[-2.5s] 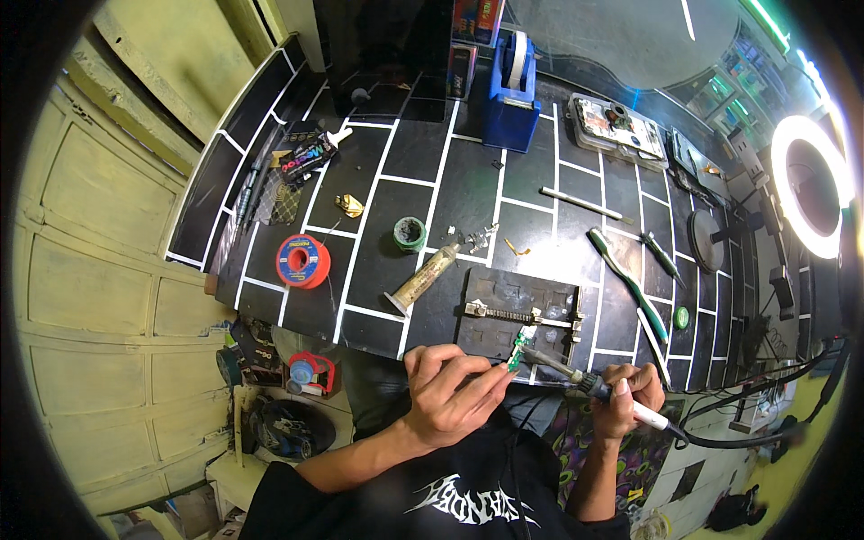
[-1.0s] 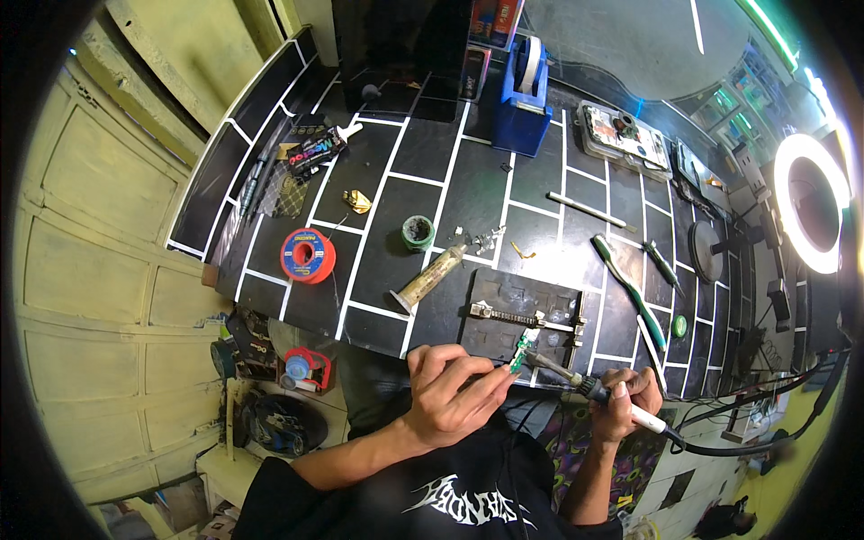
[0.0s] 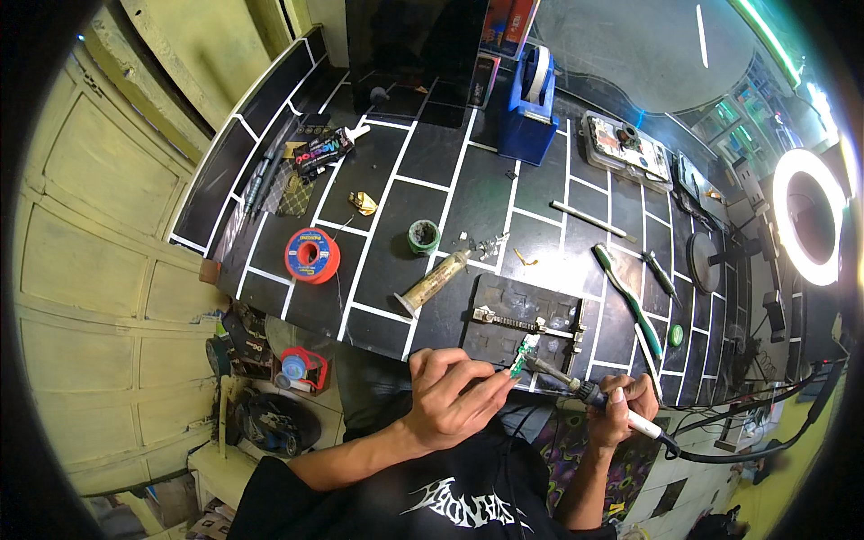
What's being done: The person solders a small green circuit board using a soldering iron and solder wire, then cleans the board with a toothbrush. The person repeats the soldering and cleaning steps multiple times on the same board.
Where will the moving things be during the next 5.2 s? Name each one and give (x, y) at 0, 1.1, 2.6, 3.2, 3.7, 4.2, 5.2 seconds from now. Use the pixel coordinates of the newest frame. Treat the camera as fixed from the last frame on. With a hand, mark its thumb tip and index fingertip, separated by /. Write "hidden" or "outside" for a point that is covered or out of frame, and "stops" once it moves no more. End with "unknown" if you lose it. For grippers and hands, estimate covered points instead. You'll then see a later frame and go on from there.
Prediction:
black and white soldering iron: (594, 394) (593, 395) (595, 398) (593, 394) (592, 394) (591, 396) (637, 384)
right hand: (620, 389)/(619, 400) (619, 388)/(619, 400) (620, 392)/(620, 403) (619, 389)/(619, 401) (618, 387)/(619, 402) (611, 389)/(615, 403) (663, 413)/(646, 392)

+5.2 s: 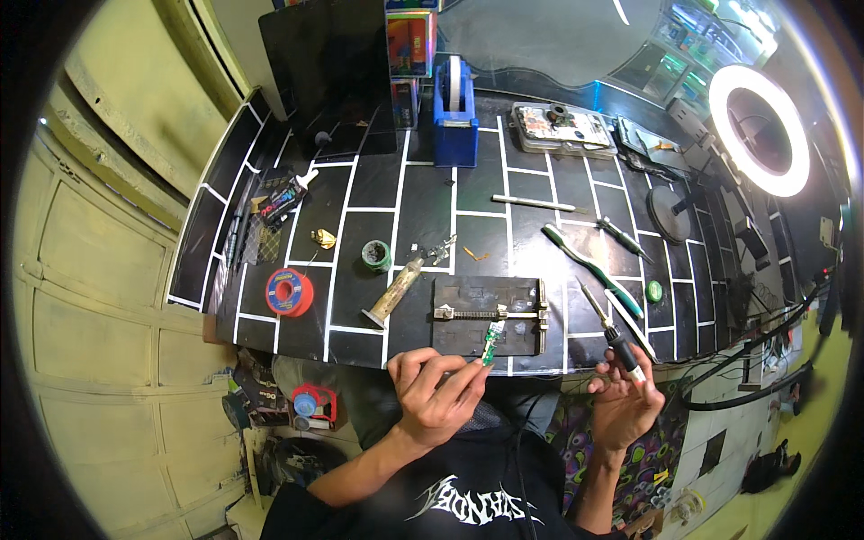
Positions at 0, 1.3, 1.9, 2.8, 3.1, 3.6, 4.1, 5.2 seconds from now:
black and white soldering iron: (618, 347) (602, 320) stops
green and white toothbrush: (594, 269) (594, 269) (620, 238) (567, 358) (554, 362) (545, 363) (541, 365) (560, 375)
left hand: (480, 372)/(480, 364) (479, 371)/(477, 362) (478, 371)/(482, 359) (479, 374)/(480, 356) (474, 369)/(478, 354) (475, 370)/(480, 355) (476, 369)/(480, 354) (470, 387)/(480, 366)
right hand: (658, 370)/(636, 354) (648, 356)/(629, 378) (646, 268)/(646, 261) (581, 399)/(573, 357) (574, 404)/(560, 360) (576, 405)/(558, 365) (581, 403)/(558, 360) (601, 408)/(574, 376)

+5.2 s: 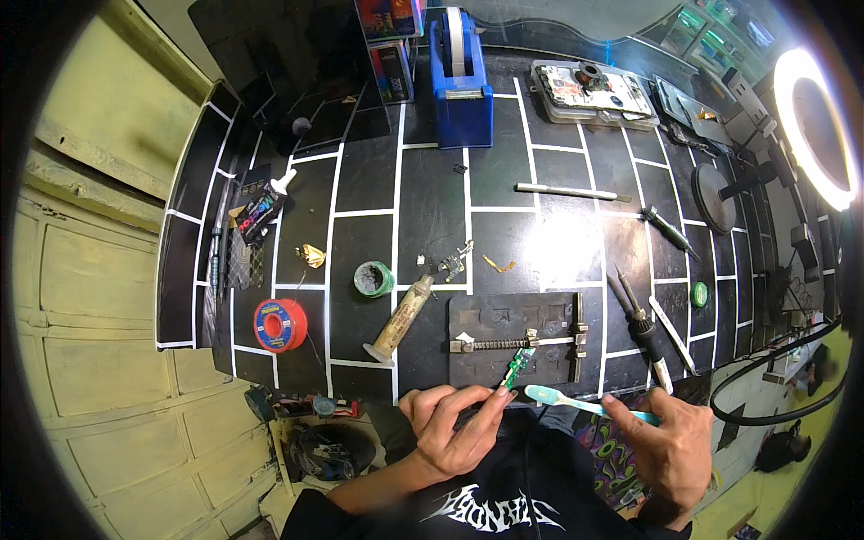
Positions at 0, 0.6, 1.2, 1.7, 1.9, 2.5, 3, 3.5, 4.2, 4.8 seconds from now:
green and white toothbrush: (594, 408) (574, 397) (598, 392) (573, 397) (602, 393) (607, 386) (594, 384) (586, 389) (570, 405) (590, 388)
right hand: (633, 430)/(609, 400) (619, 421)/(594, 390) (633, 417)/(614, 386) (618, 422)/(593, 393) (637, 421)/(619, 386) (636, 417)/(615, 384) (626, 416)/(607, 384) (619, 421)/(598, 387) (608, 428)/(582, 400) (613, 423)/(595, 389)

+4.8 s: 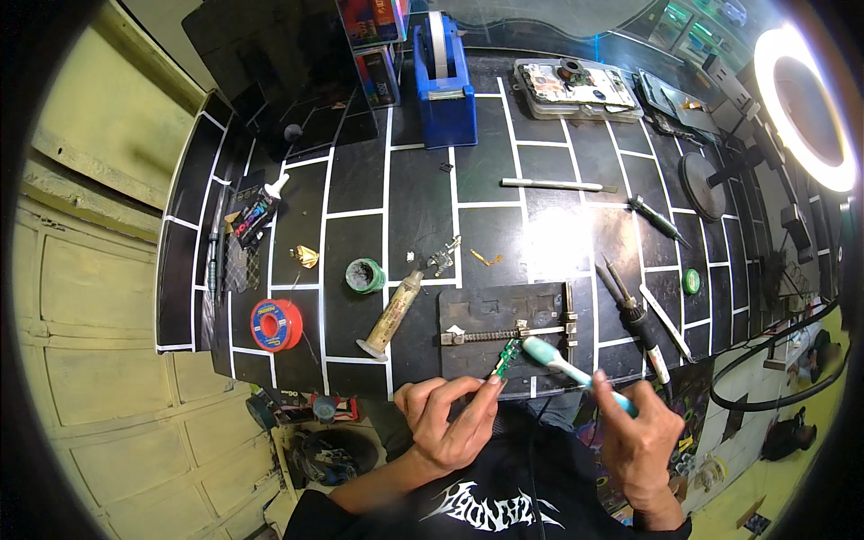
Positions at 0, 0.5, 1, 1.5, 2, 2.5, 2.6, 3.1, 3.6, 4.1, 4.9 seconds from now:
green and white toothbrush: (585, 378) (584, 392) (569, 387) (597, 400) (567, 390) (559, 397) (579, 379) (580, 383) (586, 384) (568, 384) (585, 379)
right hand: (611, 414)/(590, 379) (625, 419)/(599, 390) (614, 411)/(582, 384) (639, 425)/(608, 395) (616, 414)/(587, 387) (593, 428)/(570, 400) (600, 420)/(583, 384) (605, 419)/(586, 385) (611, 414)/(594, 384) (604, 419)/(580, 384) (610, 411)/(595, 377)

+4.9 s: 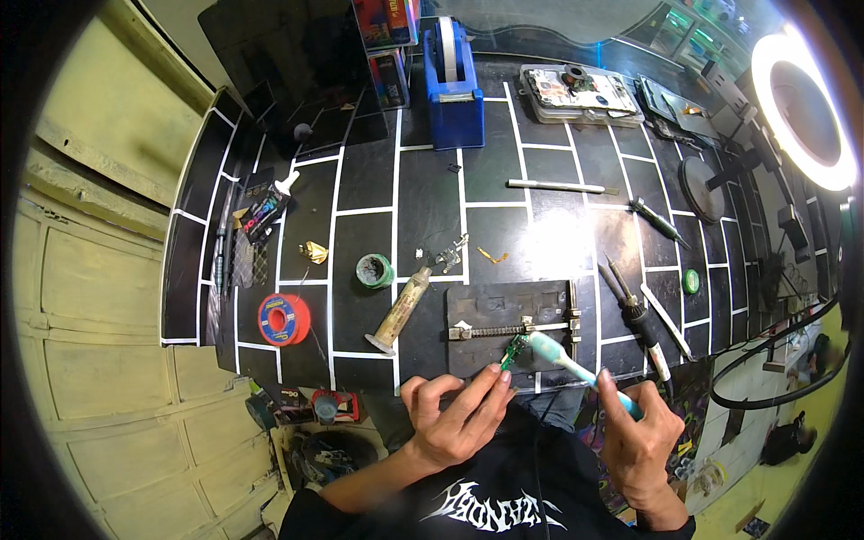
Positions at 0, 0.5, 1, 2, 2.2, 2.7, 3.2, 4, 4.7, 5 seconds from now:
black and white soldering iron: (639, 320) (639, 320) (639, 320) (639, 320) (639, 320) (639, 320) (639, 320) (652, 335) (605, 385) (586, 407)
green and white toothbrush: (587, 377) (577, 385) (563, 388) (575, 375) (575, 378) (641, 226) (628, 239) stops
right hand: (612, 408)/(597, 374) (611, 417)/(589, 383) (595, 417)/(572, 386) (606, 410)/(583, 375) (612, 412)/(589, 376) (666, 254)/(665, 224) (660, 390)/(632, 391) (709, 389)/(694, 350) (614, 420)/(621, 385) (601, 411)/(617, 413)

